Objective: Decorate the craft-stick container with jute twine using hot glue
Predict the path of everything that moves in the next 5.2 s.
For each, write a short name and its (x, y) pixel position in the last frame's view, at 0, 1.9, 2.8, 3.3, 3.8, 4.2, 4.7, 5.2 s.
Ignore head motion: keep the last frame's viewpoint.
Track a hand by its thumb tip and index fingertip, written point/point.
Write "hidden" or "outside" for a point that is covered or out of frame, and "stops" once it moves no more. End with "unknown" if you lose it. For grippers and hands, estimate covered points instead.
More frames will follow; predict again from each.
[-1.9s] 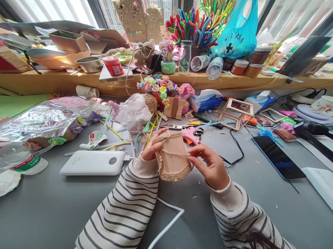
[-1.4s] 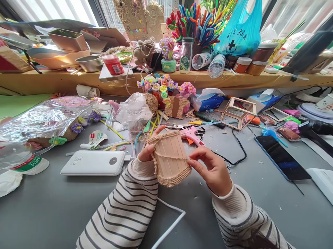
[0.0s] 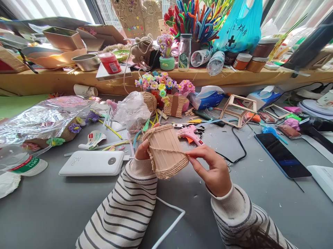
craft-stick container: (167, 151) (161, 154) (165, 149) (169, 145) (168, 144) (170, 146) stops
piece of jute twine: (177, 152) (173, 157) (176, 149) (177, 141) hidden hidden hidden hidden
left hand: (148, 137)/(158, 125) (141, 138)/(159, 127) (146, 136)/(160, 133) (154, 131)/(162, 128) (156, 136)/(156, 126) (160, 139)/(156, 126) (162, 138)/(158, 127) (156, 133)/(160, 127)
right hand: (192, 159)/(187, 155) (188, 169)/(185, 160) (191, 163)/(187, 152) (189, 155)/(185, 147) (179, 165)/(184, 145) (178, 165)/(184, 145) (179, 163)/(185, 147) (183, 158)/(185, 146)

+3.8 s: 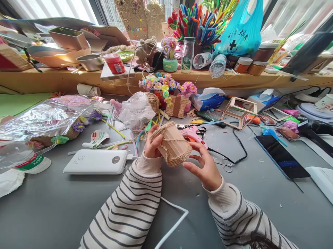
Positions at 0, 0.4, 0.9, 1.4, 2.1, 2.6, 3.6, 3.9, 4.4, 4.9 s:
craft-stick container: (172, 144) (174, 145) (174, 145) (176, 144) (194, 133) (210, 138) (177, 142) (169, 141) (147, 144) (154, 149)
piece of jute twine: hidden hidden hidden hidden (178, 159) (178, 156) (216, 163) (215, 164) (183, 152) (219, 144)
left hand: (161, 135)/(159, 126) (164, 138)/(160, 125) (166, 138)/(162, 127) (161, 133)/(164, 127) (152, 130)/(162, 125) (167, 137)/(172, 128) (163, 133)/(176, 132) (157, 130)/(167, 129) (143, 142)/(139, 133) (154, 154)/(145, 137)
right hand: (183, 164)/(187, 144) (182, 164)/(187, 145) (183, 162)/(188, 146) (186, 158)/(188, 145) (212, 144)/(192, 143) (220, 142)/(193, 135) (189, 151)/(185, 143) (190, 151)/(184, 143) (192, 148)/(193, 140) (209, 142)/(199, 144)

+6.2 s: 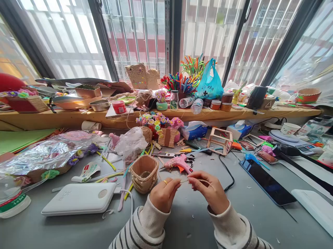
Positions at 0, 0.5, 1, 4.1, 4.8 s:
piece of jute twine: (186, 181) (188, 180) (191, 180) (170, 212) (168, 213)
left hand: (178, 187)/(181, 181) (188, 184)/(191, 182) (184, 184)/(187, 183) unknown
right hand: (190, 178)/(188, 180) (191, 183)/(189, 181) (199, 181)/(194, 178) (194, 182)/(193, 187) (194, 182)/(193, 187)

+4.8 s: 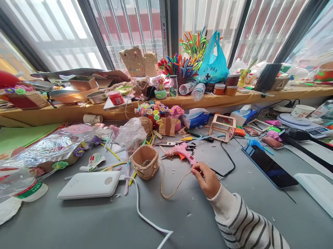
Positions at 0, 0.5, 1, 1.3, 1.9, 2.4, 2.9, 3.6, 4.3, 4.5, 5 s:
piece of jute twine: (169, 196) (190, 170) (190, 172) (190, 174) stops
pink hot glue gun: (181, 150) (181, 150) (181, 150) (181, 150) (181, 149) (206, 145) stops
large black-handled scissors: (172, 144) (172, 144) (172, 144) (172, 144) (172, 144) (172, 144) (172, 144) (172, 144) (173, 149) (174, 150) (180, 157)
right hand: (194, 169)/(192, 173) (194, 168)/(192, 172) (196, 156)/(195, 158) (192, 144)/(189, 142) (189, 158)/(192, 156) (215, 153)/(217, 155) (191, 158)/(190, 152) (184, 163)/(181, 160) (184, 162)/(184, 154) (187, 162)/(185, 154) (192, 172)/(192, 169)

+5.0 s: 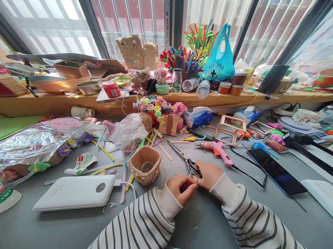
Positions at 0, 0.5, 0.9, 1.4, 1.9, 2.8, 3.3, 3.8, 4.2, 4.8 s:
piece of jute twine: (197, 182) (179, 163) (182, 159) (186, 164) (179, 159) (183, 162) (179, 164) (175, 157) (177, 158) (178, 158)
large black-handled scissors: (186, 161) (203, 157) (197, 161) (197, 161) (200, 159) (196, 162) (209, 152) (216, 154) (217, 164) (219, 178)
left hand: (196, 185)/(196, 188) (182, 164)/(181, 168) (184, 160)/(185, 163) (188, 168)/(189, 169) (181, 163)/(181, 166) (189, 167)/(188, 170) (188, 167)/(185, 174) (177, 160)/(178, 157) (179, 161)/(181, 160) (180, 161)/(182, 166)
right hand: (195, 176)/(196, 172) (202, 177)/(201, 171) (205, 179)/(201, 179) (203, 178)/(200, 181) (219, 177)/(204, 182) (220, 180)/(204, 187) (232, 171)/(215, 174) (226, 173)/(215, 173) (224, 182)/(222, 184) (234, 203)/(235, 202)

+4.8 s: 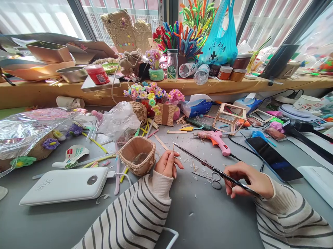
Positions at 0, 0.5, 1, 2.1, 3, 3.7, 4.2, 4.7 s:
piece of jute twine: (173, 149) (175, 150) (176, 153) (178, 155) (175, 153) (171, 176) stops
large black-handled scissors: (216, 170) (214, 174) (212, 175) (208, 176) (202, 175) (203, 177) stops
left hand: (175, 151)/(178, 156) (176, 152)/(179, 159) (179, 155)/(181, 162) (180, 157)/(182, 165) (179, 153)/(179, 161) (180, 156)/(179, 163) (179, 155)/(178, 163) (177, 157)/(177, 164)
right hand: (230, 192)/(231, 190) (230, 197)/(229, 195) (232, 197)/(226, 196) (223, 200)/(225, 195) (215, 202)/(219, 196) (227, 212)/(220, 202) (220, 206)/(220, 200) (236, 213)/(222, 201)

